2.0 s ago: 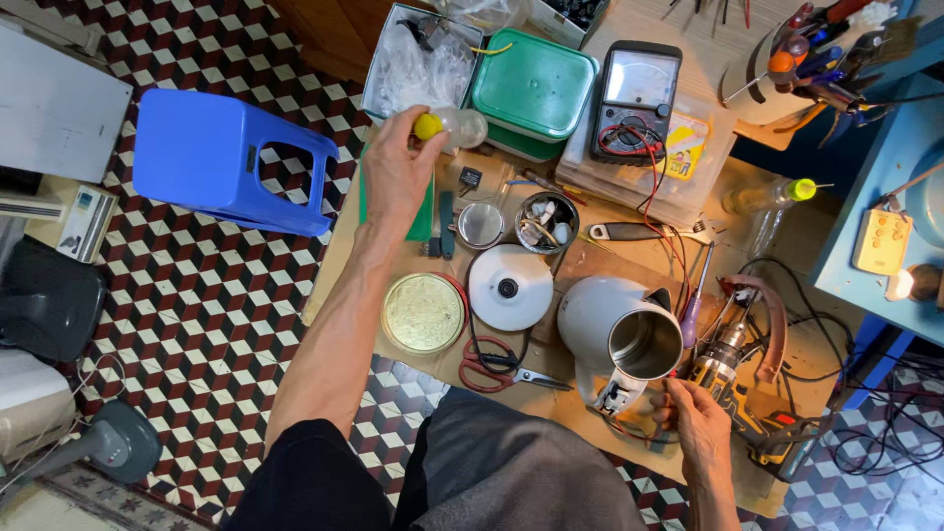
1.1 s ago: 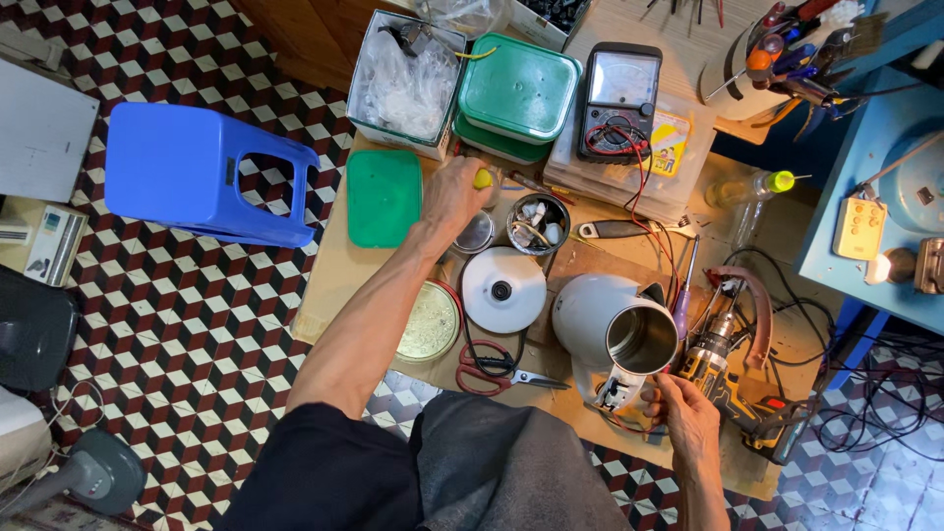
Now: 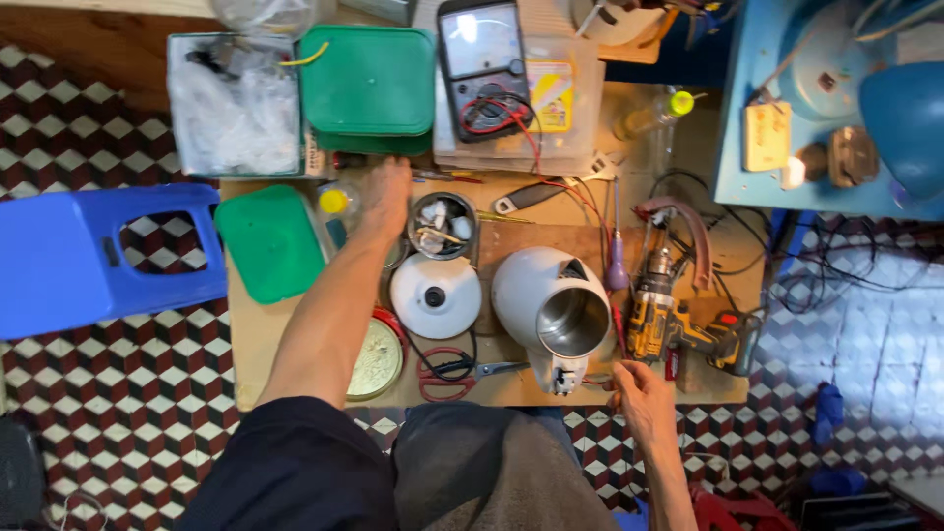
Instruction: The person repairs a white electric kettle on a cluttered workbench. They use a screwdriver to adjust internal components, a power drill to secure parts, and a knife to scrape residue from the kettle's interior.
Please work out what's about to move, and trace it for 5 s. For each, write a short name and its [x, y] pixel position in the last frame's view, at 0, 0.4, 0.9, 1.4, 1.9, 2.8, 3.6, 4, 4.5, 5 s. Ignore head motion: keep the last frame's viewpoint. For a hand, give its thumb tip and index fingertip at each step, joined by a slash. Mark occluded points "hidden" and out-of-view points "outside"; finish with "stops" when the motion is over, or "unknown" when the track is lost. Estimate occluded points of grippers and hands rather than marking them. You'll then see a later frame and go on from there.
small thin blue tool: hidden [410, 156] [740, 335] [786, 369] [821, 383] [850, 397] [815, 377] [804, 372] [784, 373] [789, 372]
left hand: [401, 173]/[400, 170] [395, 160]/[396, 149] [731, 352]/[730, 332] [775, 384]/[766, 347] [812, 395]/[805, 380] [853, 406]/[846, 391] [796, 393]/[783, 373] [771, 382]/[765, 363] [759, 377]/[751, 357] [761, 377]/[755, 357]
right hand: [619, 366]/[614, 366] [626, 368]/[618, 368] [781, 352]/[748, 334] [820, 377]/[807, 361] [841, 382]/[828, 362] [851, 398]/[843, 376] [820, 379]/[813, 361] [817, 380]/[812, 363] [806, 383]/[802, 370] [805, 380]/[799, 368]

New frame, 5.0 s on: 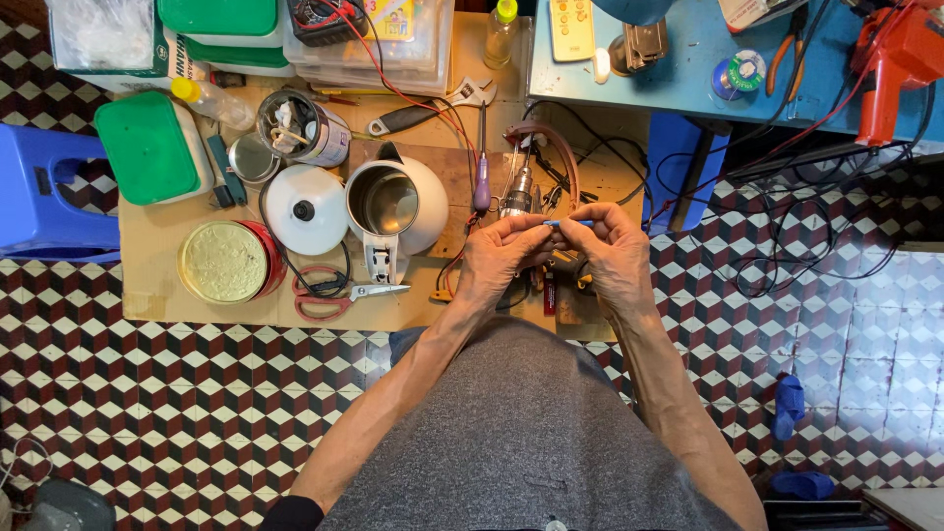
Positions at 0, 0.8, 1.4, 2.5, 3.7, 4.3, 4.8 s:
small thin blue tool: [566, 223] [537, 171] [570, 121] [805, 27] hidden hidden hidden
left hand: [539, 230]/[545, 219] [524, 171]/[534, 169] [556, 123]/[570, 120] [593, 125]/[596, 125] [512, 231]/[515, 222] [339, 262]/[328, 246] [377, 317]/[375, 308]
right hand: [572, 224]/[574, 217] [548, 182]/[543, 177] [571, 119]/[578, 121] [794, 36]/[795, 36] outside [540, 182]/[546, 198] [509, 229]/[512, 210]

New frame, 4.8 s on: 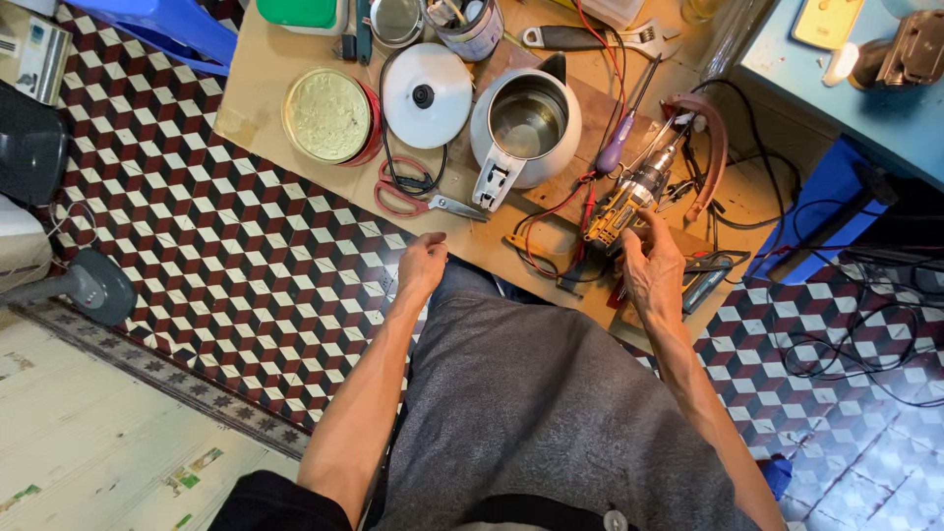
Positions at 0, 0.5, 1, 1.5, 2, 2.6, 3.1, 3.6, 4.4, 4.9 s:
left hand: [442, 245]/[441, 235] [487, 225]/[490, 214] [355, 48]/[327, 34] outside outside outside outside [406, 40]/[403, 14] [429, 27]/outside [343, 40]/[337, 26]
right hand: [629, 232]/[640, 212] [527, 235]/[533, 221] [489, 198]/[506, 219] [514, 217]/[540, 251] [480, 189]/[500, 224] [480, 167]/[493, 194] [447, 141]/[465, 165] [446, 136]/[467, 160] [449, 157]/[471, 172] [469, 98]/[484, 104]

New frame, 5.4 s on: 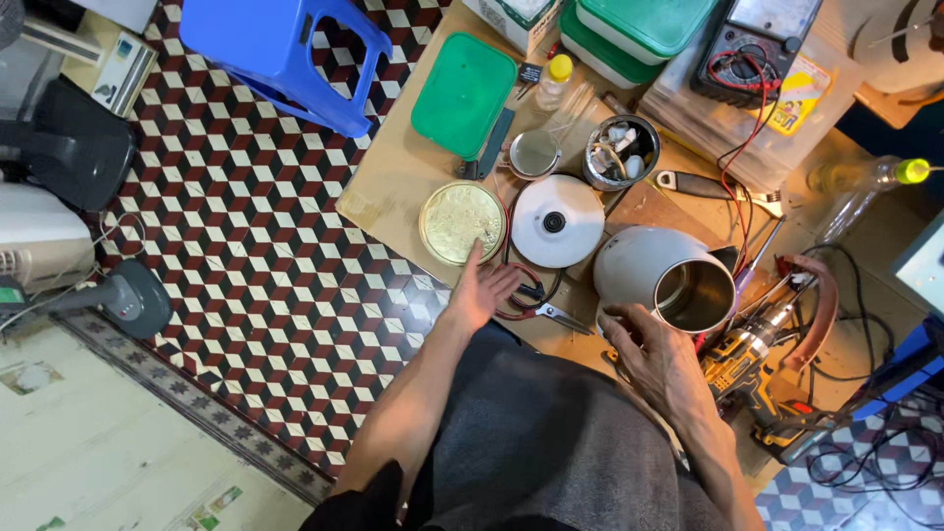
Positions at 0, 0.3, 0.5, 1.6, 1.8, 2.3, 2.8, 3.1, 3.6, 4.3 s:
round red tin with gold lid: [462, 223] [456, 215] [441, 204] [415, 172] stops
small black component: [469, 170] [469, 170] [469, 170] [469, 170] [469, 170] [472, 167] [572, 217] [720, 348] [769, 404] [757, 403]
left hand: [474, 246]/[491, 262] [467, 238]/[483, 238] [445, 238]/[457, 238] [509, 236]/[501, 220] [488, 212]/[477, 185] [482, 178]/[459, 169] [564, 229]/[558, 205] [708, 370]/[735, 343] [800, 417]/[792, 400] [781, 419]/[780, 400]
right hand: [607, 322]/[608, 310] [615, 328]/[615, 314] [615, 325]/[618, 314] [671, 330]/[668, 319] [672, 335]/[671, 324] [660, 334]/[659, 323] [669, 328]/[671, 312] [733, 365]/[731, 344] [808, 435]/[794, 411] [820, 429]/[797, 416]

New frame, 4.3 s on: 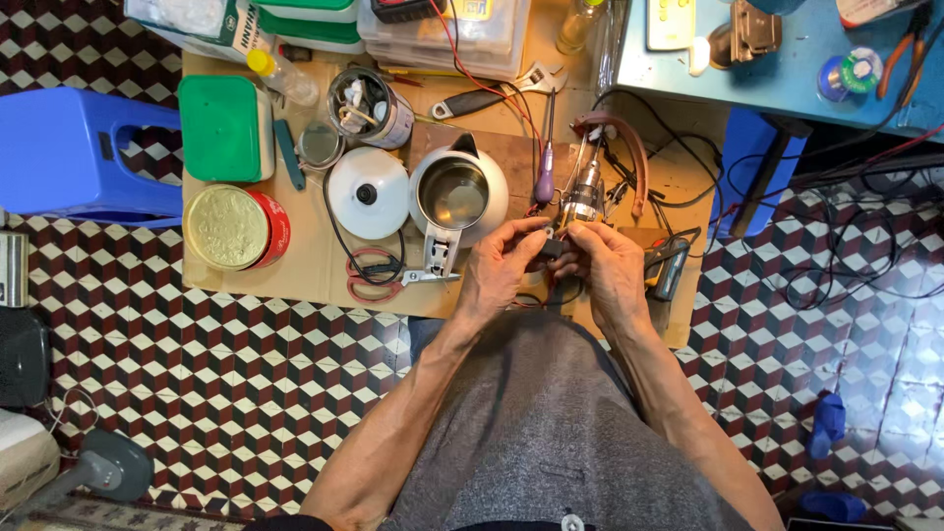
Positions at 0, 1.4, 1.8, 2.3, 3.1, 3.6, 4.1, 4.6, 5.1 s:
small black component: [556, 243] [270, 200] stops
white kettle lid with black knob: [367, 193] [372, 207] [344, 202] [347, 205] [347, 197] stops
red-handled scissors: [394, 276] [394, 276] [394, 276] [394, 276] [373, 280] [397, 319] [496, 118] outside outside
left hand: [540, 240]/[544, 227] [368, 237]/[378, 241] [336, 242]/[347, 241] [342, 242]/[353, 241] [404, 286]/[403, 273] [399, 320]/[385, 295] [435, 106]/[446, 83] [388, 79]/[402, 80] [359, 72]/[378, 80]
right hand: [578, 229]/[565, 231] [526, 248]/[528, 229] [529, 247]/[534, 229] [566, 240]/[570, 224] [606, 282]/[606, 274] [584, 269]/[578, 286] [546, 65]/[530, 52] outside outside

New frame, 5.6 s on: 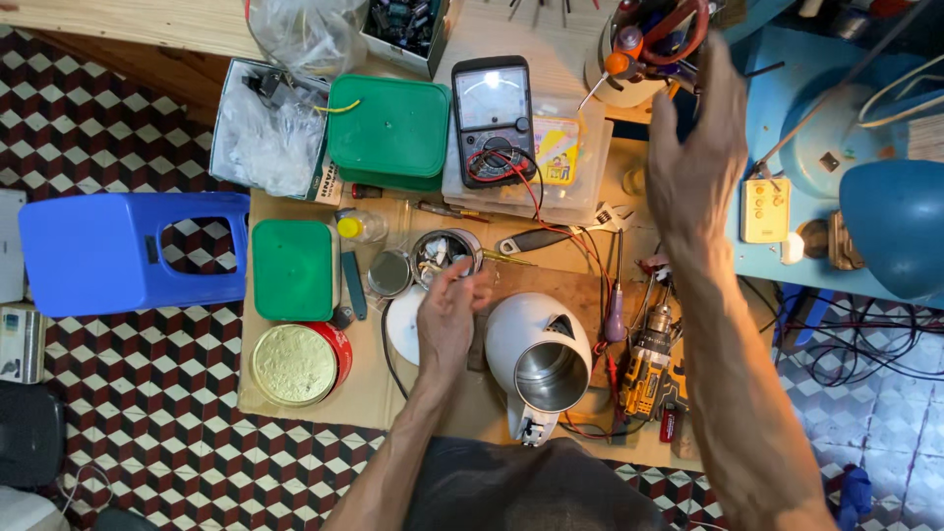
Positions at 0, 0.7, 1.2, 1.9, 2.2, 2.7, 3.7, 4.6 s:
slim red screwdriver: [453, 211] [447, 214] [441, 218] [587, 250] [589, 251] [587, 252] [609, 285] outside
left hand: [468, 280]/[471, 263] [423, 222]/[418, 217] [406, 256]/[396, 248] [431, 211]/[434, 206] [444, 211]/[438, 210] [414, 198]/[412, 197] [584, 339]/[601, 293] outside
right hand: [668, 114]/[704, 63] [627, 328]/[637, 309] [569, 285]/[562, 277] [561, 280]/[563, 272] [569, 282]/[567, 279] [569, 286]/[567, 278] [598, 314]/[611, 302] [653, 351]/[682, 318]

